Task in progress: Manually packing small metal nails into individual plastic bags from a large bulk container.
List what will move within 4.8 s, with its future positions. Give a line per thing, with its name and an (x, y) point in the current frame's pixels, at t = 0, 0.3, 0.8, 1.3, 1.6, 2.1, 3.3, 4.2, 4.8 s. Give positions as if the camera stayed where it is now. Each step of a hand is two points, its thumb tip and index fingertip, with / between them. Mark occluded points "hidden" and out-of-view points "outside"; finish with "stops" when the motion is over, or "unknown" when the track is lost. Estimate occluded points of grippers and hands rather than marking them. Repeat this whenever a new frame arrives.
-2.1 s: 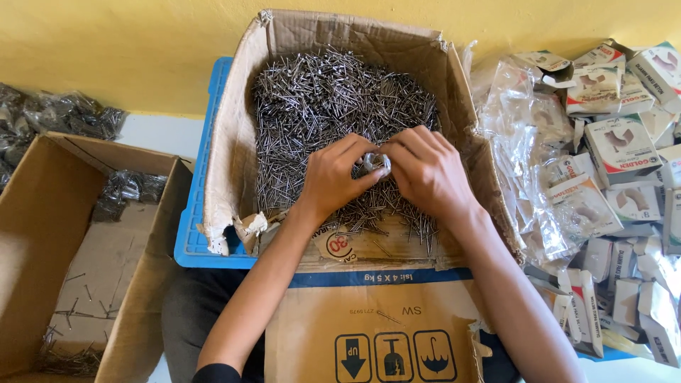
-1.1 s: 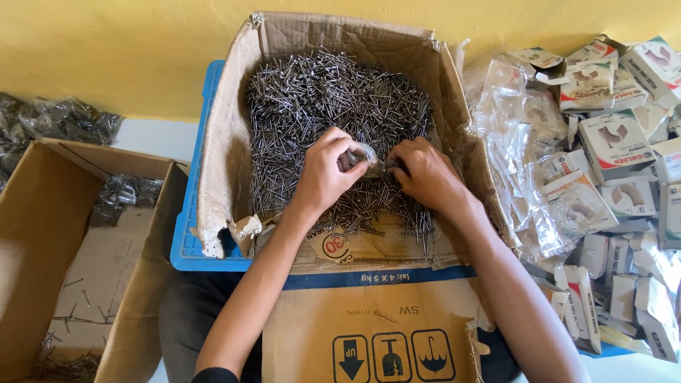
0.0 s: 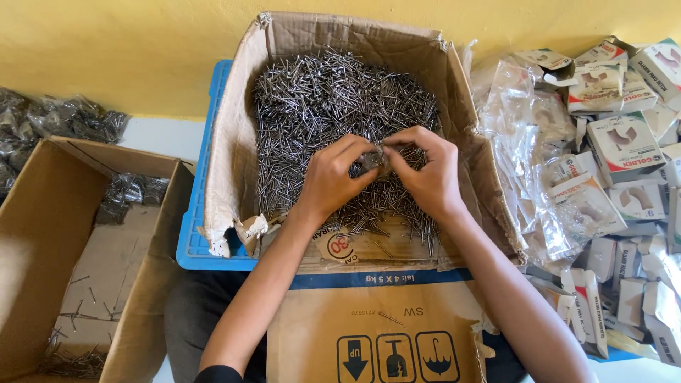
left hand: (384, 166)/(378, 153) (384, 166)/(377, 154) (385, 166)/(378, 155) (380, 167)/(377, 151) (380, 167)/(377, 150) (381, 167)/(375, 151) (386, 173)/(385, 152) (386, 175)/(384, 152) (364, 137)/(376, 128)
right hand: (387, 145)/(384, 141) (382, 157)/(378, 152) (391, 154)/(382, 156) (397, 174)/(393, 160) (401, 168)/(393, 160) (398, 154)/(391, 140) (389, 161)/(388, 158) (387, 159)/(382, 163) (384, 151)/(381, 142)

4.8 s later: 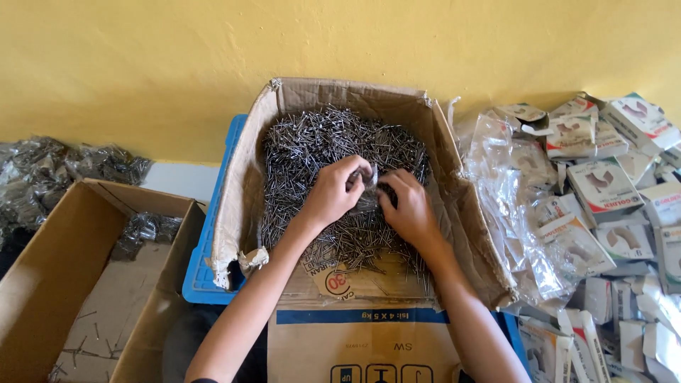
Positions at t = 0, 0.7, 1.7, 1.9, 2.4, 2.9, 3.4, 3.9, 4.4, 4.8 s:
left hand: (360, 179)/(371, 171) (365, 191)/(367, 183) (360, 188)/(366, 180) (366, 192)/(367, 184) (370, 201)/(372, 186) (375, 200)/(373, 181) (360, 184)/(366, 173) (367, 189)/(365, 189) (355, 186)/(361, 182) (352, 179)/(346, 167)
right hand: (379, 191)/(377, 184) (408, 264)/(417, 240) (398, 185)/(392, 175) (388, 170)/(391, 162) (392, 176)/(399, 174) (377, 188)/(373, 187) (362, 209)/(372, 165) (371, 191)/(379, 185) (387, 191)/(397, 175) (384, 188)/(395, 175)

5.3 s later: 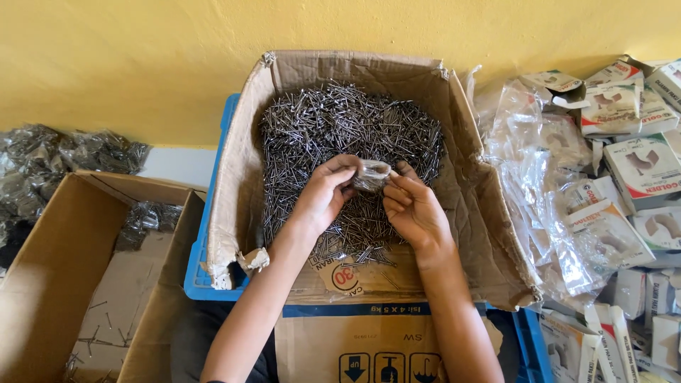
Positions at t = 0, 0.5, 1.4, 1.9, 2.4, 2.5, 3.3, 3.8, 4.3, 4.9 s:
small clear plastic bag: (370, 177) (380, 174) (382, 181) (383, 185) (381, 184) (380, 185) (384, 186) (382, 189) (378, 189) (384, 188)
left hand: (356, 170)/(358, 162) (380, 187)/(384, 172) (381, 187)/(378, 182) (373, 186)/(380, 182) (370, 188)/(378, 186) (370, 190)/(379, 189) (373, 185)/(383, 183) (380, 191)/(386, 182) (384, 196)/(385, 181) (376, 187)/(385, 179)
right hand: (393, 180)/(400, 167) (401, 174)/(409, 162) (395, 189)/(385, 179) (387, 188)/(382, 173) (386, 188)/(395, 168) (385, 191)/(396, 167) (405, 189)/(401, 187) (411, 171)/(413, 168) (391, 184)/(386, 180) (400, 194)/(399, 183)

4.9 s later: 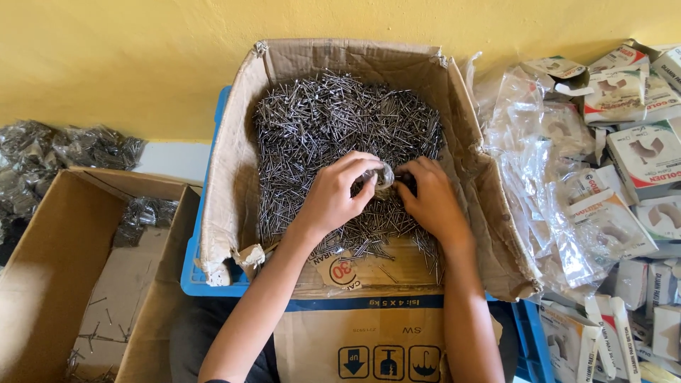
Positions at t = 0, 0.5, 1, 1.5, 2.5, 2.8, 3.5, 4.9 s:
left hand: (372, 178)/(381, 170) (376, 180)/(382, 170) (376, 185)/(382, 170) (379, 187)/(384, 168) (383, 193)/(382, 169) (375, 182)/(377, 175) (379, 186)/(376, 179) (371, 182)/(379, 184)
right hand: (397, 185)/(397, 173) (395, 170)/(394, 167) (403, 158)/(407, 153) (395, 167)/(397, 166) (400, 165)/(388, 155) (415, 170)/(405, 151) (397, 189)/(376, 178) (400, 184)/(395, 177)

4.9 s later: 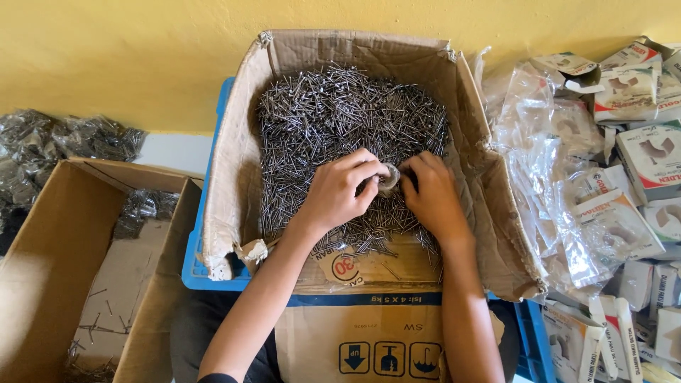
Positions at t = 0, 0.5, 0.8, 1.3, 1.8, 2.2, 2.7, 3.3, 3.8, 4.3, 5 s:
handful of metal nails: hidden hidden (408, 173) (423, 164) (408, 183) (410, 183) hidden hidden hidden hidden hidden
left hand: (375, 178)/(384, 180) (380, 184)/(382, 178) (382, 185)/(383, 175) (383, 183)/(383, 167) (385, 187)/(384, 165) (383, 185)/(384, 164) (370, 174)/(379, 160) (374, 179)/(382, 166) (375, 179)/(382, 175) (384, 184)/(387, 173) (387, 185)/(389, 168)
right hand: (405, 180)/(399, 173) (402, 180)/(396, 173) (403, 174)/(398, 168) (407, 158)/(413, 147) (383, 172)/(389, 170) (391, 169)/(387, 168) (395, 177)/(386, 155) (397, 179)/(386, 156) (400, 180)/(398, 168) (405, 179)/(400, 167) (407, 173)/(400, 169)

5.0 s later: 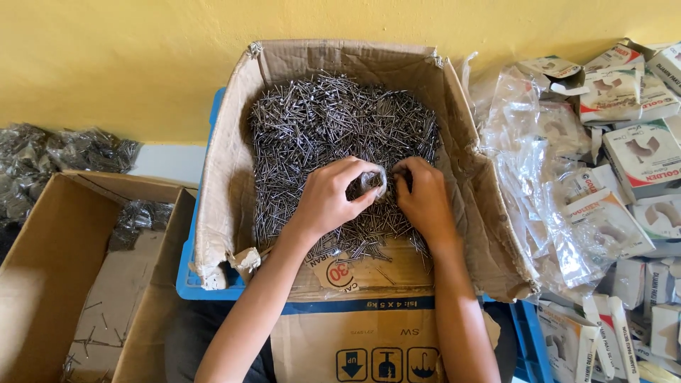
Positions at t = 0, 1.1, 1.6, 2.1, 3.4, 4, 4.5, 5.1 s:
left hand: (379, 190)/(380, 173) (380, 193)/(376, 174) (370, 185)/(378, 168) (361, 180)/(374, 169) (376, 193)/(373, 175) (364, 175)/(373, 164) stops
right hand: (399, 178)/(392, 174) (377, 179)/(374, 179) (393, 184)/(396, 170) (394, 174)/(393, 171) (381, 179)/(375, 178) (377, 209)/(371, 164) (372, 197)/(371, 175) (377, 195)/(383, 177)

